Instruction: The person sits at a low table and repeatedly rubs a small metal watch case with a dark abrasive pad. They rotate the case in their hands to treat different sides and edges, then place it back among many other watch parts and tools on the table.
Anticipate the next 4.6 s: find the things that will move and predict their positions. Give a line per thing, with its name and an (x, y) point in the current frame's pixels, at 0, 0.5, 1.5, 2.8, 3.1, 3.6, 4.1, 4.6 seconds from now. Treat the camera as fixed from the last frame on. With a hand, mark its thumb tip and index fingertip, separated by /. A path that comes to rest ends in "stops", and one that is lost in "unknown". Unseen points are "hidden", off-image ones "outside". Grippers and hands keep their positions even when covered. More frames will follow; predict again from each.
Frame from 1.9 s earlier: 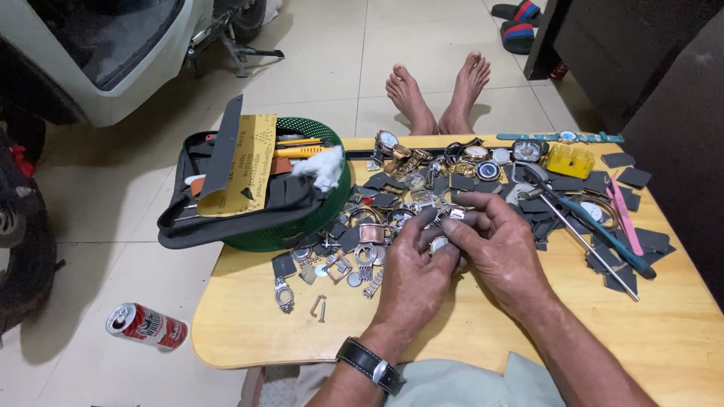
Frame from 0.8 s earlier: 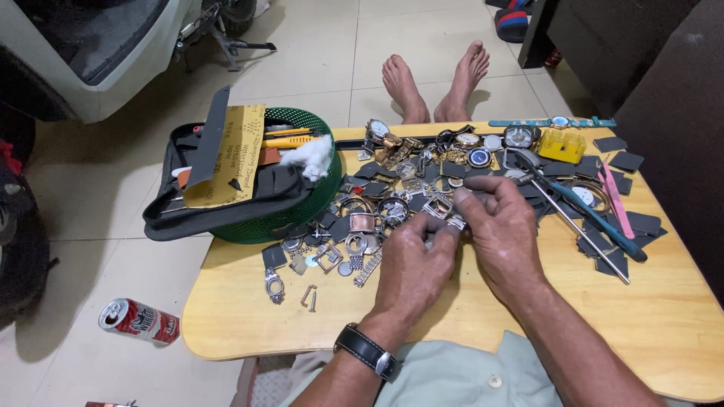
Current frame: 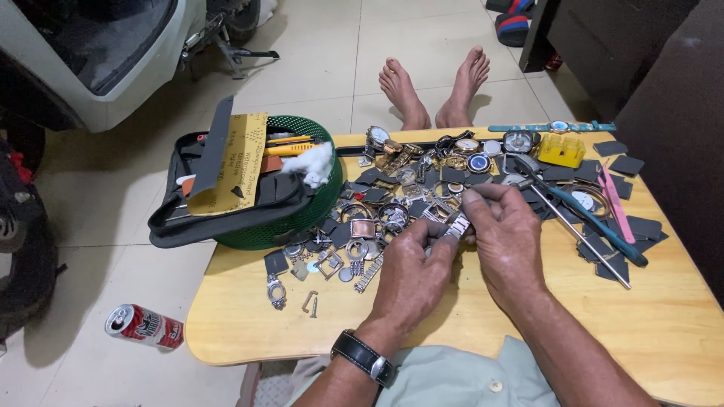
silver metal-band wristwatch: (452, 232) (429, 232) (438, 236) (434, 243) (432, 245) (430, 240) (430, 240) (437, 240)
small dark abrasive pad: (466, 192) (432, 217) (441, 212) (445, 207) (432, 217) (436, 211) (437, 219) (454, 205)
left hand: (447, 243)/(455, 239) (441, 243)/(435, 205) (445, 252)/(436, 211) (448, 255)/(451, 239) (451, 256)/(454, 243) (446, 249)/(446, 232) stops
right hand: (468, 196)/(476, 187) (436, 219)/(447, 193) (444, 220)/(449, 202) (444, 213)/(450, 199) (427, 225)/(428, 205) (435, 219)/(429, 208) (438, 224)/(444, 194) (452, 211)/(453, 189)

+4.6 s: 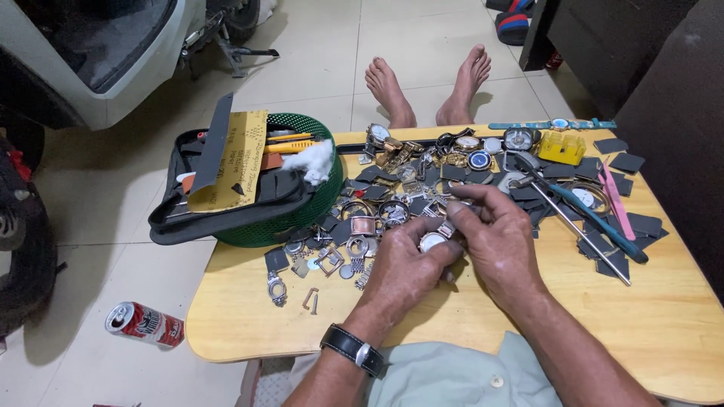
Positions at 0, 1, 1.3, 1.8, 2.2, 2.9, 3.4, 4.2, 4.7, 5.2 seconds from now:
silver metal-band wristwatch: (436, 239) (434, 238) (446, 229) (448, 231) (450, 232) (450, 228) (436, 225) (445, 229) (446, 229) (439, 232)
small dark abrasive pad: (452, 203) (446, 206) (461, 193) (461, 194) (462, 191) (465, 192) (450, 204) (451, 202) (452, 205) (441, 210)
left hand: (450, 251)/(450, 228) (449, 250)/(450, 230) (451, 236)/(459, 244) (451, 244)/(461, 247) (451, 247)/(463, 246) (447, 240)/(456, 242) (432, 227)/(441, 219) (443, 239)/(450, 233) (443, 238)/(452, 237) (439, 240)/(452, 227)
right hand: (451, 210)/(452, 188) (444, 208)/(459, 185) (460, 196)/(469, 183) (459, 199)/(470, 184) (458, 198)/(470, 186) (465, 199)/(474, 187) (454, 209)/(456, 192) (454, 204)/(464, 186) (453, 207)/(462, 182) (439, 213)/(442, 199)

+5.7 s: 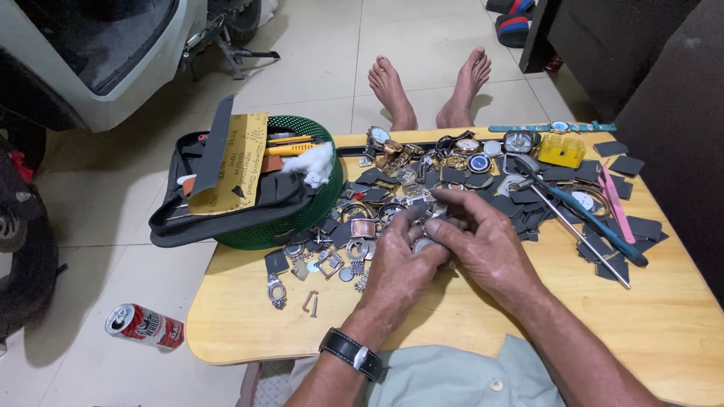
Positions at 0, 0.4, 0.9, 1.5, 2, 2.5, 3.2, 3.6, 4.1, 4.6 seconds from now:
silver metal-band wristwatch: (425, 241) (425, 242) (437, 236) (439, 237) (433, 238) (436, 237) (441, 236) (441, 235) (442, 234) (433, 233)
small dark abrasive pad: (430, 224) (425, 223) (439, 220) (447, 213) (438, 226) (440, 219) (442, 216) (446, 212) (446, 209) (434, 223)
left hand: (448, 253)/(424, 208) (443, 255)/(407, 188) (451, 249)/(441, 226) (449, 248)/(443, 228) (447, 253)/(449, 239) (440, 247)/(452, 244) (446, 253)/(461, 251) (443, 251)/(456, 247) (440, 248)/(455, 244) (440, 250)/(453, 239)
right hand: (424, 230)/(433, 193) (425, 226)/(454, 190) (435, 223)/(452, 192) (450, 215)/(461, 191) (446, 222)/(452, 197) (441, 220)/(457, 193) (436, 218)/(457, 186) (446, 214)/(465, 189) (447, 209)/(464, 187) (431, 225)/(456, 189)

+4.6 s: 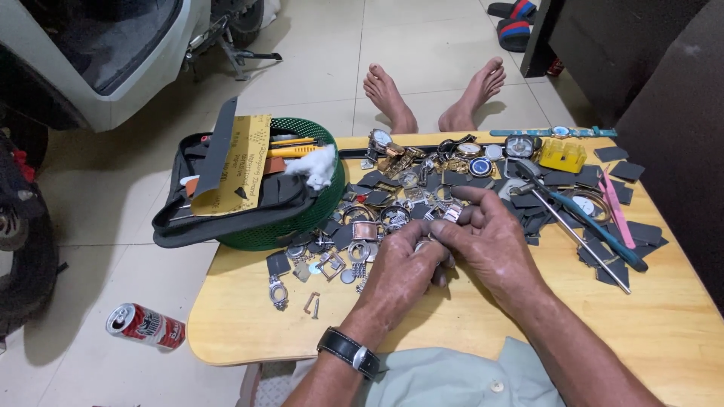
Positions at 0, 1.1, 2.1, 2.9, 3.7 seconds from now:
small dark abrasive pad: (433, 226) (448, 211) (444, 217) (437, 218) (446, 209)
left hand: (439, 253)/(452, 242) (440, 249)/(452, 240) (440, 242)/(452, 243) (435, 237)/(445, 224) (442, 237)/(447, 232)
right hand: (430, 228)/(455, 192) (450, 212)/(454, 198) (440, 220)/(440, 205) (431, 221)/(441, 196) (447, 210)/(453, 196)

